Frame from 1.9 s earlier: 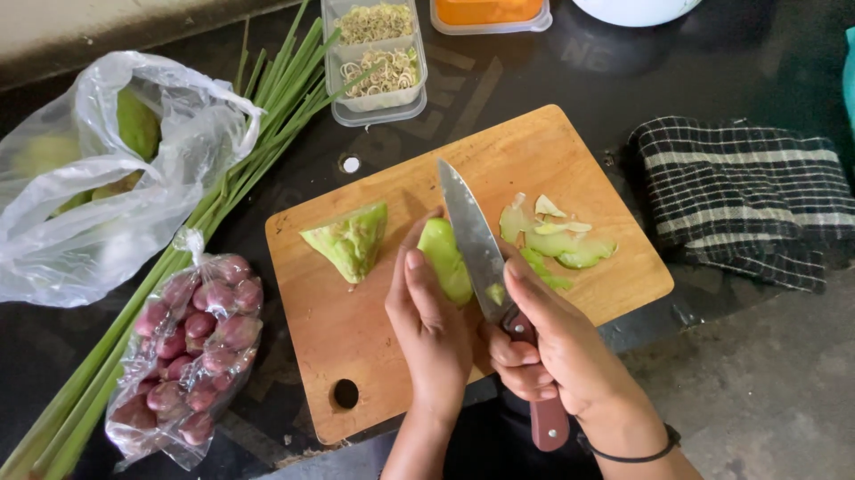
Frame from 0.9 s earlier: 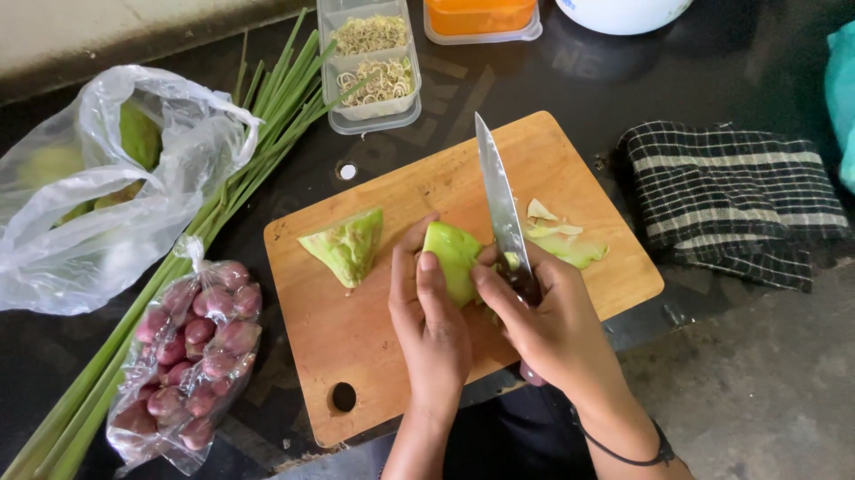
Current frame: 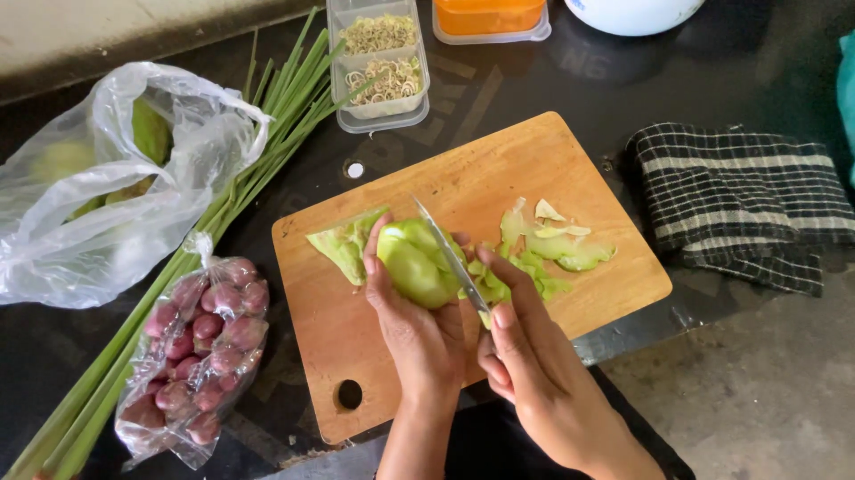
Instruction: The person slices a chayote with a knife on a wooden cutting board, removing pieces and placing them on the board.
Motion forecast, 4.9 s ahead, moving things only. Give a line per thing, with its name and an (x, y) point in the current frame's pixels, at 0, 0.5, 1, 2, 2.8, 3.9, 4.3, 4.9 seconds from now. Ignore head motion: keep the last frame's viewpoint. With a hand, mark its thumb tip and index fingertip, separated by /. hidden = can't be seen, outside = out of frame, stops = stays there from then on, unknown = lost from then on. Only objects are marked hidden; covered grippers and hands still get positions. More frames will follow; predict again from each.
kitchen knife with brown handle: (474, 293) (468, 292) (471, 289) (477, 307) (437, 296) (444, 283) (452, 275) (524, 219)
peeled chayote half: (418, 263) (420, 263) (421, 263) (423, 260) (411, 258) (409, 258) (409, 259) (438, 270)
left hand: (362, 260)/(392, 213) (368, 256)/(394, 215) (373, 257)/(399, 217) (385, 256)/(406, 215) (361, 264)/(380, 218) (368, 260)/(382, 221) (370, 265)/(379, 224) (451, 269)/(431, 243)
right hand: (498, 306)/(472, 258) (493, 305)/(466, 250) (490, 302)/(472, 254) (500, 279)/(459, 245) (463, 327)/(483, 257) (454, 316)/(462, 250) (460, 304)/(462, 251) (520, 260)/(520, 257)

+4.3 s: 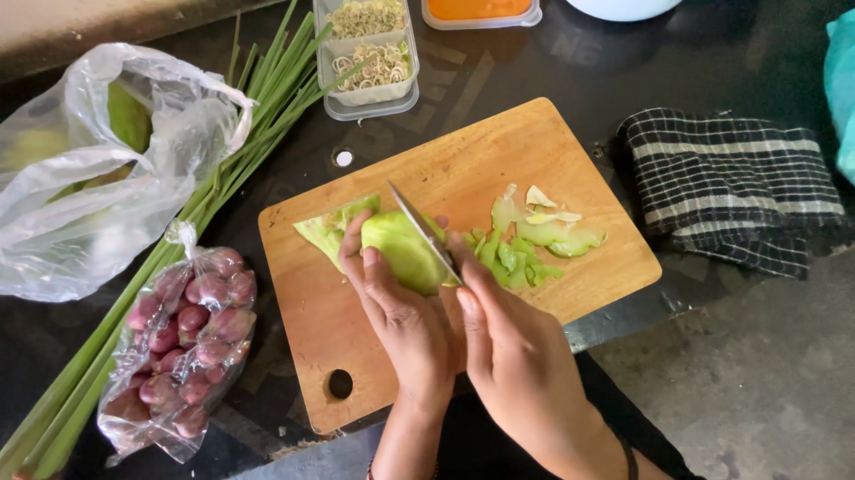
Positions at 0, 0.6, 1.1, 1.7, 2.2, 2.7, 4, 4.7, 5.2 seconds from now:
kitchen knife with brown handle: (449, 267) (521, 209) (544, 257) (534, 253) (507, 267) (468, 321) (497, 271) (466, 298) (460, 294)
peeled chayote half: (405, 251) (434, 261) (462, 260) (489, 280) (455, 256) (447, 252) (451, 268) (454, 254) (463, 253)
left hand: (364, 257)/(373, 215) (448, 261)/(427, 234) (475, 286)/(450, 229) (429, 245)/(499, 230) (424, 247)/(450, 210) (430, 250)/(432, 216) (442, 254)/(440, 226) (437, 260)/(433, 223) (436, 267)/(441, 227)
right hand: (458, 295)/(459, 242) (518, 251)/(518, 247) (500, 314)/(494, 246) (507, 313)/(499, 244) (499, 294)/(502, 283) (426, 368)/(491, 232) (491, 278)/(490, 222) (447, 320)/(494, 225) (447, 313)/(496, 219)

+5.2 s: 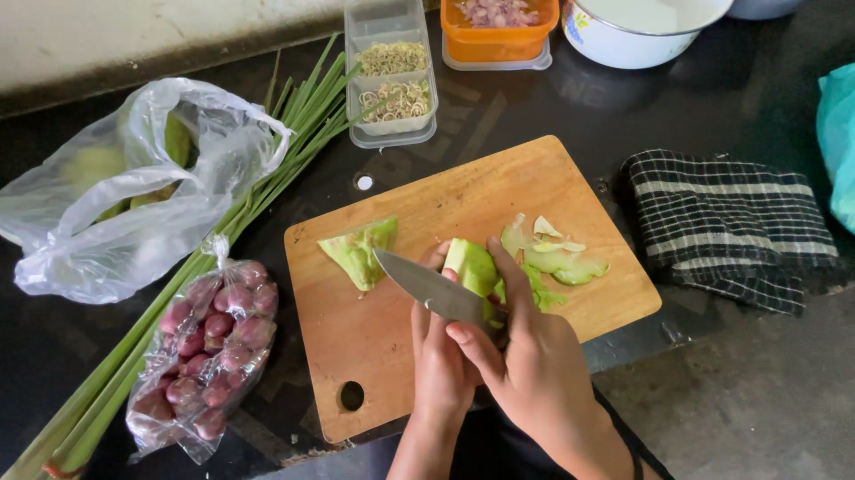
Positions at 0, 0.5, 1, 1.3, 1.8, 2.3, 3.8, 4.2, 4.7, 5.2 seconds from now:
kitchen knife with brown handle: (466, 309) (488, 274) (491, 284) (466, 315) (474, 311) (471, 293) (474, 315) (471, 307) (473, 291) (473, 284)
peeled chayote half: (470, 273) (468, 293) (473, 286) (469, 278) (471, 275) (479, 272) (471, 284) (472, 287) (466, 295) (463, 301)
left hand: (444, 285)/(451, 249) (456, 287)/(463, 253) (470, 297)/(464, 252) (439, 290)/(453, 248) (446, 296)/(454, 250) (446, 293)/(460, 254) (433, 297)/(452, 258) (445, 299)/(456, 261) (458, 302)/(462, 266) (457, 302)/(462, 268)
right hand: (454, 326)/(500, 242) (488, 282)/(501, 276) (493, 295)/(491, 258) (462, 332)/(500, 247) (465, 327)/(499, 245) (473, 310)/(504, 255) (472, 332)/(496, 259) (471, 319)/(482, 257) (474, 303)/(484, 278) (478, 299)/(487, 285)

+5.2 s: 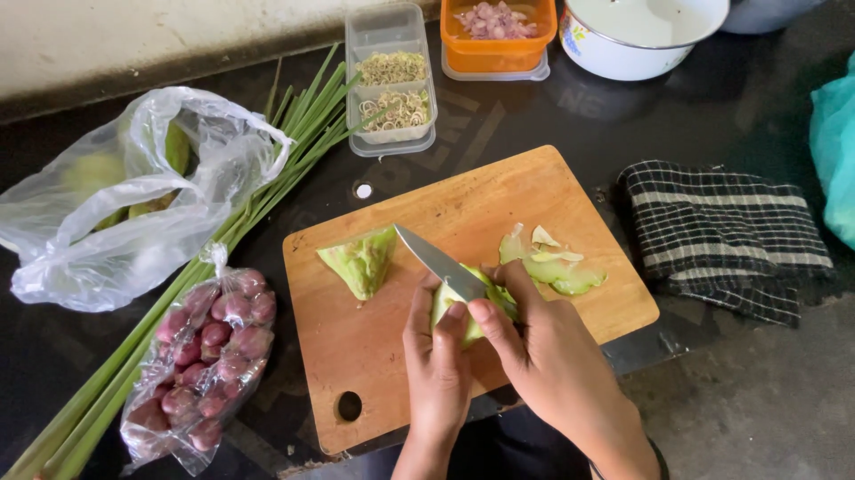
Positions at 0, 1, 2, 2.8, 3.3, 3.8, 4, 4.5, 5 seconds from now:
kitchen knife with brown handle: (473, 289) (452, 327) (462, 293) (457, 317) (455, 308) (483, 278) (484, 281) (444, 325) (448, 324)
peeled chayote half: (462, 307) (453, 287) (458, 295) (450, 284) (453, 287) (468, 305) (460, 303) (439, 292) (442, 296)
left hand: (456, 307)/(462, 274) (404, 325)/(436, 263) (443, 309)/(440, 262) (416, 310)/(438, 258) (417, 314)/(431, 268) (449, 322)/(458, 264) (428, 316)/(454, 265) (384, 323)/(453, 285) (393, 317)/(444, 268)
right hand: (478, 304)/(487, 290) (445, 349)/(487, 257) (466, 309)/(484, 288) (454, 330)/(475, 255) (454, 325)/(481, 265) (484, 297)/(503, 297) (494, 296)/(490, 296) (444, 342)/(475, 260) (444, 343)/(473, 265)

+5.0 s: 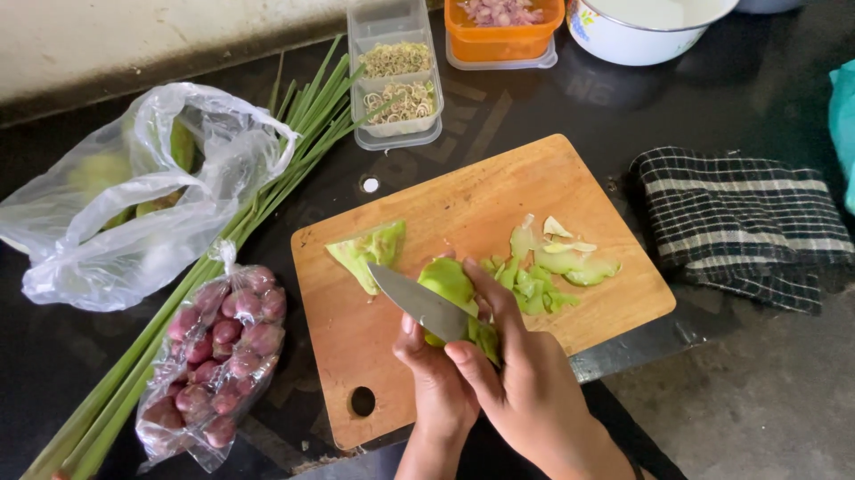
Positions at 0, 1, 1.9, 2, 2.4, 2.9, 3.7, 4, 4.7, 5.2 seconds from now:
kitchen knife with brown handle: (454, 324) (494, 273) (469, 320) (469, 318) (468, 312) (481, 296) (504, 283) (510, 275) (475, 300) (486, 301)
peeled chayote half: (448, 295) (448, 297) (451, 305) (452, 306) (456, 313) (466, 321) (468, 315) (451, 301) (443, 290) (456, 290)
left hand: (399, 317)/(449, 267) (391, 306)/(458, 260) (396, 315)/(454, 282) (397, 318)/(453, 285) (410, 318)/(466, 271) (417, 324)/(471, 267) (415, 315)/(466, 276) (395, 307)/(445, 270) (423, 297)/(444, 270) (445, 307)/(453, 274)
right hand: (451, 343)/(478, 263) (511, 276)/(475, 276) (465, 335)/(484, 262) (469, 335)/(490, 268) (471, 330)/(493, 286) (483, 315)/(498, 293) (524, 282)/(525, 325) (527, 277)/(498, 287) (475, 327)/(493, 261) (487, 325)/(503, 252)

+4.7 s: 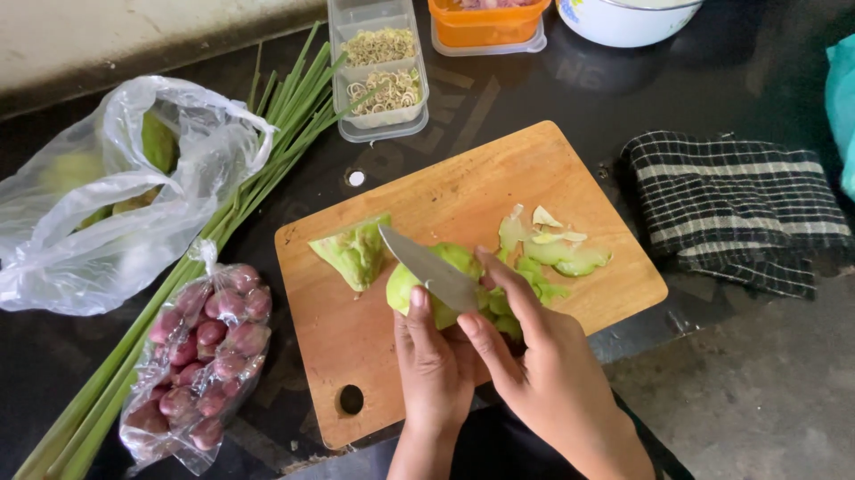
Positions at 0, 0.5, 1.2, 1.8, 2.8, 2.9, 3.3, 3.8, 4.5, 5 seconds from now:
kitchen knife with brown handle: (464, 295) (475, 296) (503, 247) (482, 295) (482, 317) (480, 315) (474, 303) (479, 285) (499, 288) (471, 311)
peeled chayote half: (432, 284) (444, 285) (467, 293) (447, 280) (458, 286) (459, 286) (459, 283) (457, 285) (465, 282) (458, 275)
left hand: (410, 293)/(432, 263) (433, 302)/(442, 267) (470, 304)/(469, 260) (413, 287)/(420, 252) (432, 302)/(415, 253) (432, 304)/(413, 254) (439, 305)/(410, 256) (458, 304)/(439, 262) (440, 293)/(437, 257) (438, 298)/(425, 248)
right hand: (464, 323)/(482, 254) (476, 321)/(493, 244) (506, 258)/(507, 267) (481, 309)/(488, 251) (477, 337)/(501, 251) (473, 334)/(504, 248) (458, 326)/(504, 252) (470, 308)/(508, 257) (503, 305)/(507, 256) (467, 340)/(506, 247)

